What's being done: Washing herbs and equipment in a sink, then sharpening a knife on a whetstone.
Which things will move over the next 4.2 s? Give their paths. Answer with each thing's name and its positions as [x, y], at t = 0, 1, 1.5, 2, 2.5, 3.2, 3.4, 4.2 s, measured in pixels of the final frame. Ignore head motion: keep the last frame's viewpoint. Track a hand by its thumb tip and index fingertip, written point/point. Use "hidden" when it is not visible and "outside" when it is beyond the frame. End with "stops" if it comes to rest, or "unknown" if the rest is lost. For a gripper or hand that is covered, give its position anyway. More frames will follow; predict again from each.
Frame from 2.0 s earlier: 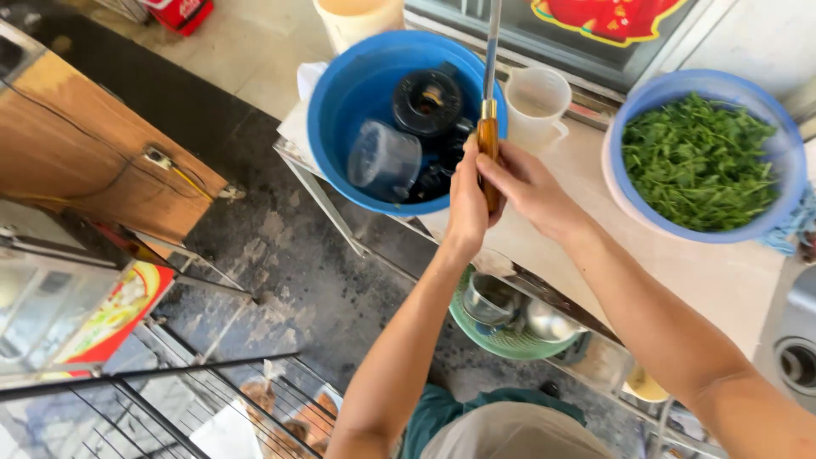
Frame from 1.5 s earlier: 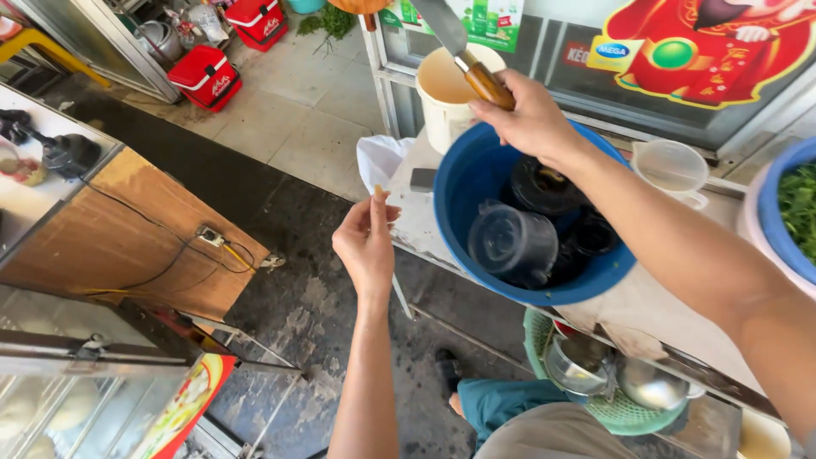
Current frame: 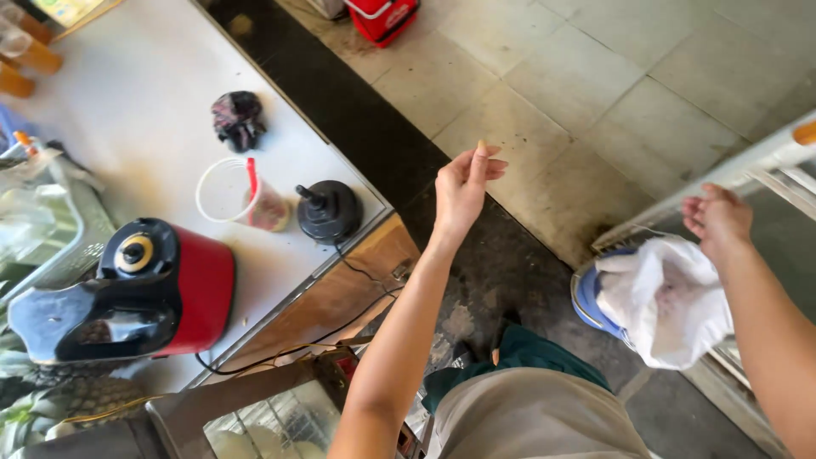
dark patterned cloth: [238, 120] [237, 103] [231, 1] outside [245, 18] [184, 151] [195, 187] [205, 194]
left hand: [484, 148]/[496, 151] [228, 87]/[220, 121] outside outside outside [128, 106]/[128, 115] [152, 137]/[165, 153] [132, 72]/[137, 85]
right hand: [706, 187]/[702, 185] outside outside outside outside [182, 94]/[164, 106] [107, 95]/[105, 104] outside

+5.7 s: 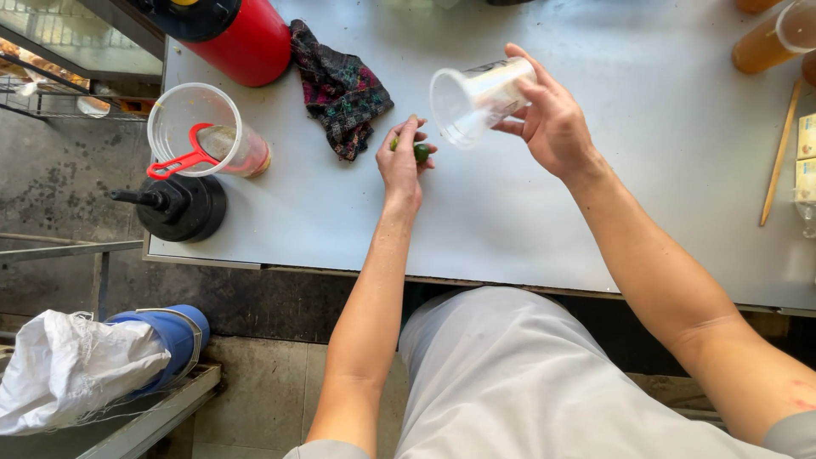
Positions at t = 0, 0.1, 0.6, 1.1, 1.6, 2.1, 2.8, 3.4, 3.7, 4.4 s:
clear plastic cup: [479, 99] [526, 106] [594, 119] [540, 118] outside outside outside outside outside outside
handful of small green limes: [416, 150] [405, 136] [427, 142] [413, 154] [413, 154] hidden hidden hidden hidden hidden
left hand: [409, 122]/[422, 121] [418, 117]/[419, 122] [445, 136]/[429, 116] [373, 183]/[354, 159] [256, 319]/[168, 312] outside outside outside outside outside
right hand: [523, 84]/[503, 54] [552, 82]/[514, 69] [579, 96]/[538, 90] [526, 92]/[490, 103] [232, 273]/[222, 286] outside outside outside outside outside

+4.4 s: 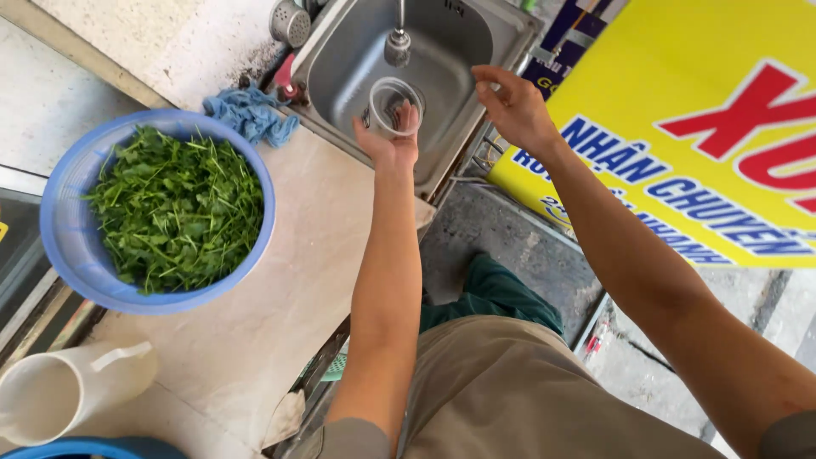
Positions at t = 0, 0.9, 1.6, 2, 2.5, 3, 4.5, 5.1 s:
clear plastic cup: [394, 108] [404, 92] [395, 88] [371, 72] [390, 99] [384, 97] [365, 141] outside
flexible metal faucet sprayer: [398, 46] [398, 46] [390, 41] [408, 37] [403, 32] [389, 17] [447, 54] hidden
left hand: [353, 117]/[391, 103] [383, 99]/[393, 79] [364, 91]/[378, 79] [387, 64]/[351, 62] [358, 108]/[375, 93] [360, 107]/[375, 92] [369, 132]/[318, 160] outside
right hand: [478, 87]/[475, 68] outside [396, 37]/[389, 35] [411, 36]/[404, 35] [406, 41]/[398, 40] [392, 41]/[388, 39] unknown

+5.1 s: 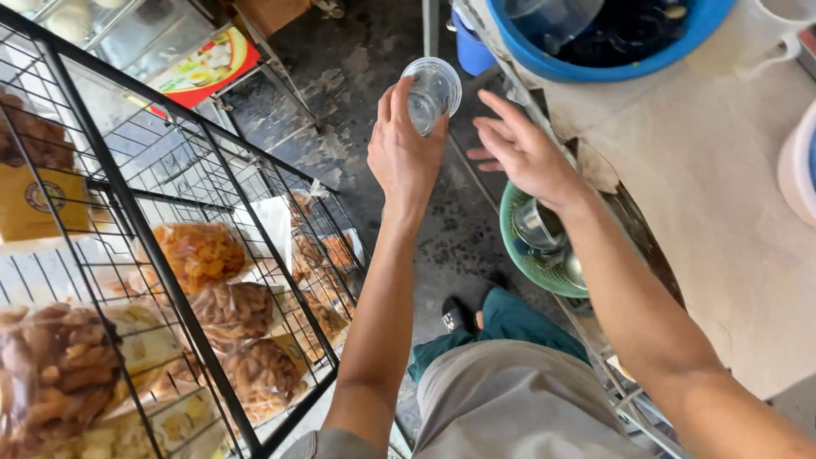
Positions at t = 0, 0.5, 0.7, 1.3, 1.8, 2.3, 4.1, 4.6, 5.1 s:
clear plastic cup: [428, 93] outside outside outside outside outside hidden hidden hidden
left hand: [446, 116]/[409, 75] outside outside outside outside outside outside outside outside
right hand: [486, 133]/[483, 98] outside outside outside outside outside outside outside outside

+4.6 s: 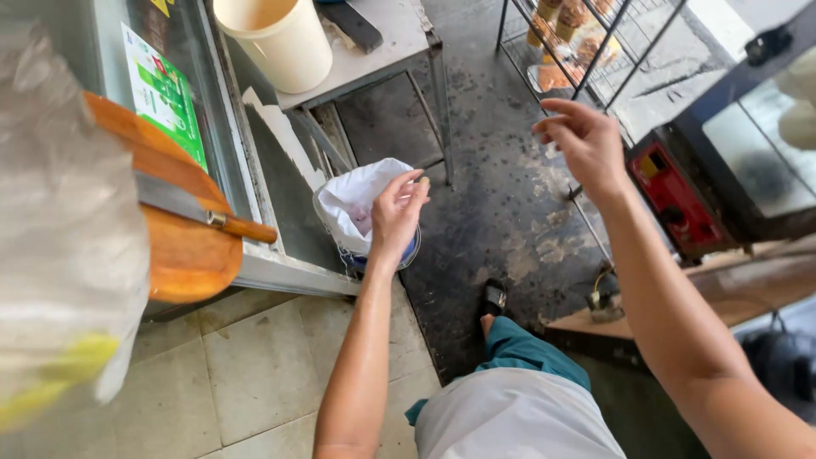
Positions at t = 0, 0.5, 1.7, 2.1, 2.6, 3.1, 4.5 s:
knife with wooden handle: [198, 213] [198, 213] [198, 213] [198, 213] [198, 213] [208, 224] outside
left hand: [423, 182]/[420, 170] [369, 51]/[354, 51] outside outside outside/[298, 4] [258, 212]/[253, 237] outside/[384, 4]
right hand: [551, 116]/[544, 103] outside outside outside outside outside outside

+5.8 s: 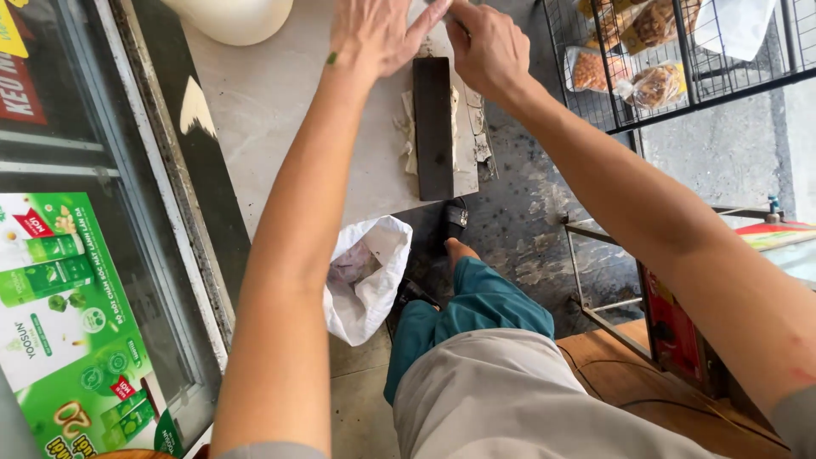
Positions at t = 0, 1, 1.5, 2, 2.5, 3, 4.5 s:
knife with wooden handle: hidden [440, 5] [516, 258] [437, 38] [517, 269] outside outside
left hand: [444, 17]/[419, 1] [439, 13]/outside [530, 275]/[523, 222] unknown
right hand: [454, 33]/[452, 13] [456, 36]/[451, 11] [538, 283]/[541, 275] [465, 64]/[447, 33] [546, 289]/[545, 277] [492, 30]/[509, 42] outside

